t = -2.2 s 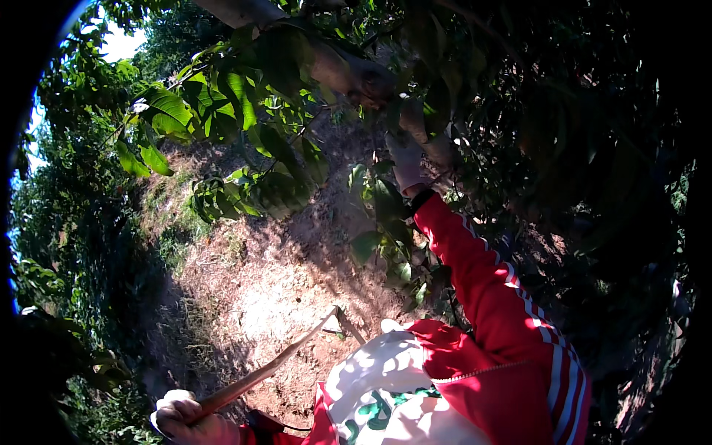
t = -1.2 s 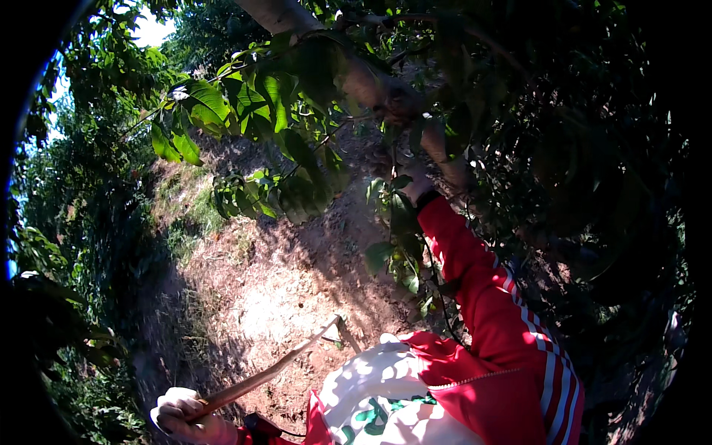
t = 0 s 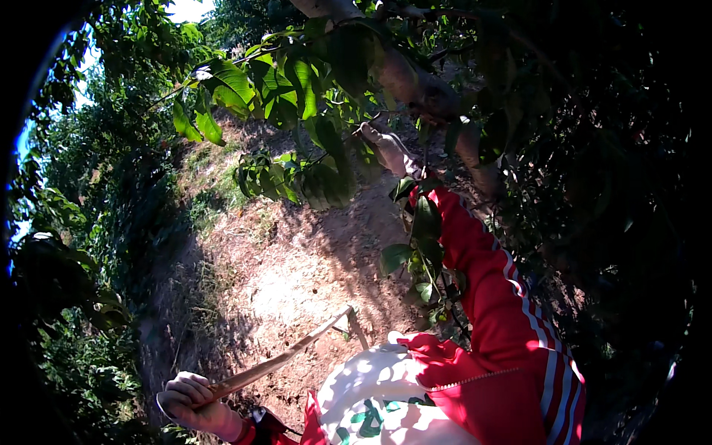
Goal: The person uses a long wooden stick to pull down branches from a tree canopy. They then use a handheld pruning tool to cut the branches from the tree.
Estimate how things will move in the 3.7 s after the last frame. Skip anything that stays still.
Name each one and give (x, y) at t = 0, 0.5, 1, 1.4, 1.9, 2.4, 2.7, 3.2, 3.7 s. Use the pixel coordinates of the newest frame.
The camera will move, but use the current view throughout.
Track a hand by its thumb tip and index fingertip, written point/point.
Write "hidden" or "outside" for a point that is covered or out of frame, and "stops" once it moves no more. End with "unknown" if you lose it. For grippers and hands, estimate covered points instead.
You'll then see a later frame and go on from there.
long wooden-handled hoe: (278, 360) (285, 357) (286, 342) (291, 299) (288, 288) (294, 292) (304, 282) (355, 323) (384, 340)
left hand: (172, 399)/(191, 403) (172, 395)/(192, 397) (149, 356)/(177, 353) (178, 226)/(193, 239) (168, 205)/(190, 223) (189, 226)/(209, 256) (210, 190)/(226, 216) (382, 197)/(380, 214) (461, 256)/(440, 276)
right hand: (364, 127)/(357, 130) (383, 128)/(380, 133) (444, 198)/(442, 198) (497, 212)/(495, 209) (533, 158)/(529, 159) (503, 143)/(500, 146) (514, 181)/(520, 181) (479, 333)/(487, 325) (442, 383)/(451, 380)

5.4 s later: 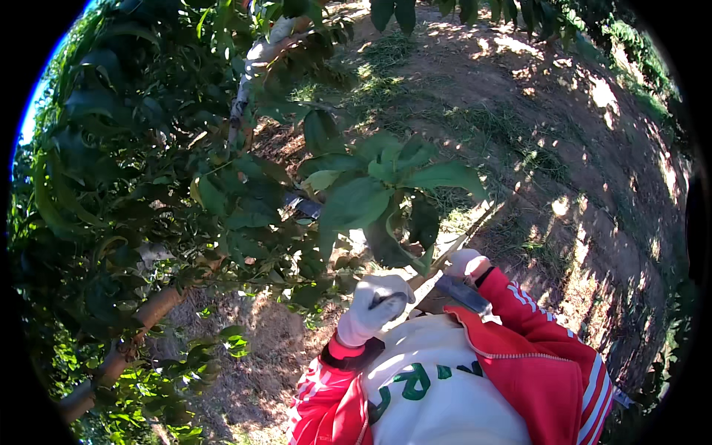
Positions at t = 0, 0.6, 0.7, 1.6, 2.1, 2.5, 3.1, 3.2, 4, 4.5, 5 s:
long wooden-handled hoe: (421, 279) (467, 252) (467, 248) (432, 276) (475, 219) (463, 232) (460, 214) (453, 219) (446, 247) (440, 257) (481, 216)
left hand: (402, 298)/(394, 314) (441, 254)/(450, 265) (434, 261)/(444, 271) (376, 245)/(387, 247) (472, 206)/(483, 203) (472, 206)/(479, 204) (474, 166)/(469, 181) (470, 171)/(467, 185) (428, 236)/(424, 246) (369, 309)/(360, 303) (426, 265)/(421, 254)
right hand: (445, 273)/(453, 268) (469, 284)/(480, 279) (458, 279)/(470, 265) (404, 265)/(406, 253) (453, 255)/(449, 246) (455, 258)/(452, 255) (461, 244)/(462, 242) (456, 248)/(456, 245) (440, 255)/(440, 252) (422, 265)/(424, 260) (460, 222)/(457, 228)

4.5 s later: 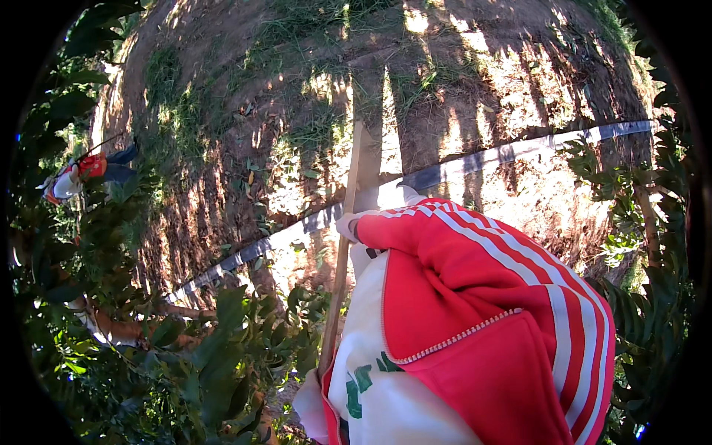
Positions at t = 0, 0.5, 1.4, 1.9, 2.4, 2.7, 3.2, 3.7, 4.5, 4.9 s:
long wooden-handled hoe: (345, 239) (340, 160) (348, 194) (373, 206) (410, 153) (439, 148) (580, 193) (583, 153) (512, 65) (485, 50)
leafy peach branch: hidden hidden hidden (606, 336) (606, 336) (606, 336) (606, 336) (606, 336) (624, 334) (628, 334)
left hand: (327, 380)/(321, 377) (338, 273)/(326, 267) (338, 328)/(324, 317) (328, 335)/(316, 316) (314, 294)/(303, 268) (429, 204)/(405, 172) (648, 126)/(620, 125) unknown
right hand: (348, 237)/(345, 230) (332, 178)/(336, 184) (349, 203)/(348, 198) (368, 212)/(363, 205) (390, 128)/(385, 136) (417, 129)/(400, 142) (536, 221)/(527, 220) (555, 276)/(542, 268) (630, 415)/(634, 411) unknown

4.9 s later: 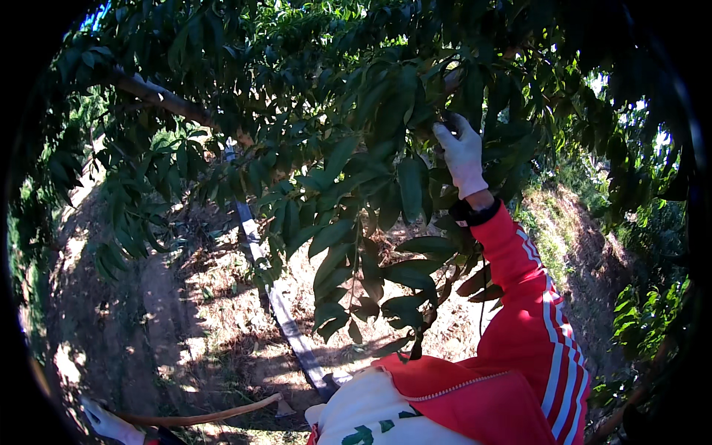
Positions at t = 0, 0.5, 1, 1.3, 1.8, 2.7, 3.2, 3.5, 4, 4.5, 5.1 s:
long wooden-handled hoe: (200, 419) (184, 418) (179, 418) (179, 415) (170, 408) outside (189, 425) (185, 410) (163, 343) (167, 269) (155, 232)
leafy peach branch: (378, 195) (381, 184) (395, 204) (422, 218) (381, 223) (411, 231) stops
left hand: (84, 398)/(80, 391) (82, 387)/(90, 386) (84, 387)/(95, 389) (81, 377)/(91, 378) (77, 358)/(88, 362) unknown
right hand: (437, 124)/(442, 116) (439, 109)/(434, 114) (455, 116)/(447, 119) (472, 134)/(470, 136) (399, 215)/(399, 208) (266, 365)/(256, 346) (255, 411)/(257, 398) (252, 413)/(254, 402) (204, 336)/(207, 331) (262, 280)/(266, 281) (251, 261)/(260, 262)

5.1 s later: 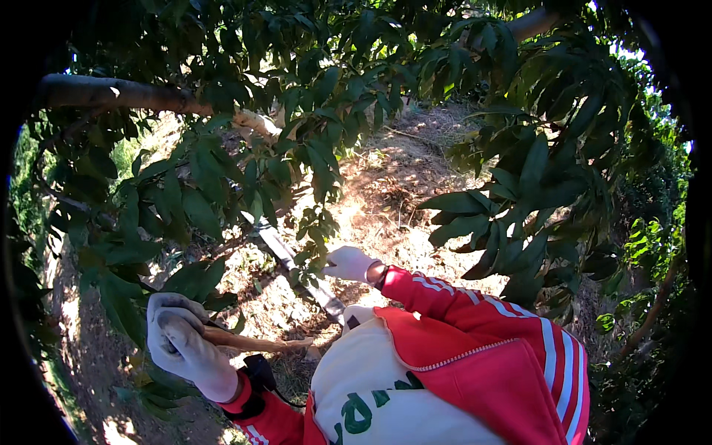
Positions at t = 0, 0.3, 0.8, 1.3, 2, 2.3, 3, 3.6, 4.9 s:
long wooden-handled hoe: (254, 344) (231, 345) (253, 300) (276, 250) (265, 269) (265, 280) (287, 275) (280, 273) (274, 292)
left hand: (164, 312)/(191, 328) (135, 311)/(165, 327) (154, 281)/(183, 304) (167, 249)/(196, 279) (156, 257)/(178, 283) (153, 287)/(180, 311) (179, 324)/(215, 336) (148, 296)/(193, 314) (153, 319)/(186, 333)
right hand: (325, 272)/(333, 267) (332, 246)/(338, 245) (416, 115)/(416, 110) (387, 110)/(392, 95) (401, 115)/(406, 109) (402, 104)/(392, 100) (379, 101)/(373, 103) (415, 100)/(419, 96) (372, 131)/(378, 118)

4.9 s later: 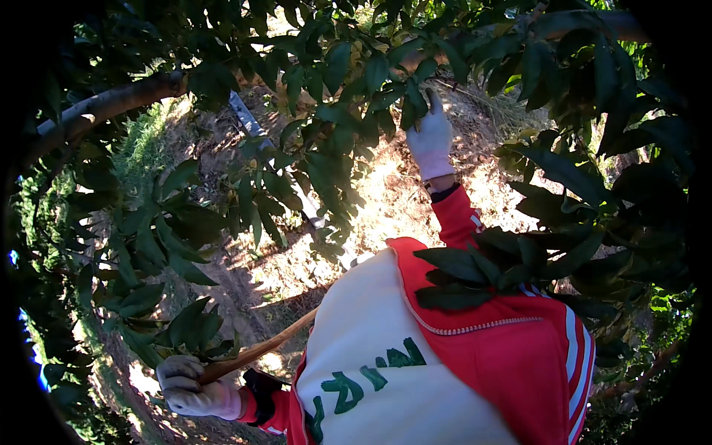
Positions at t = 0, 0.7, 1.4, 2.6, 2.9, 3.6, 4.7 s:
long wooden-handled hoe: (267, 346) (252, 362) (251, 351) (261, 349) (263, 350) (287, 313) (282, 318)
left hand: (169, 395)/(195, 385) (174, 413)/(203, 403) (203, 435)/(225, 423) outside outside (181, 382)/(211, 365) (175, 354)/(195, 354)
right hand: (405, 119)/(416, 102) (372, 106)/(367, 100) (375, 126)/(365, 105) (410, 112)/(407, 97) (400, 124)/(397, 110) (403, 181)/(410, 179) (518, 133)/(523, 137)

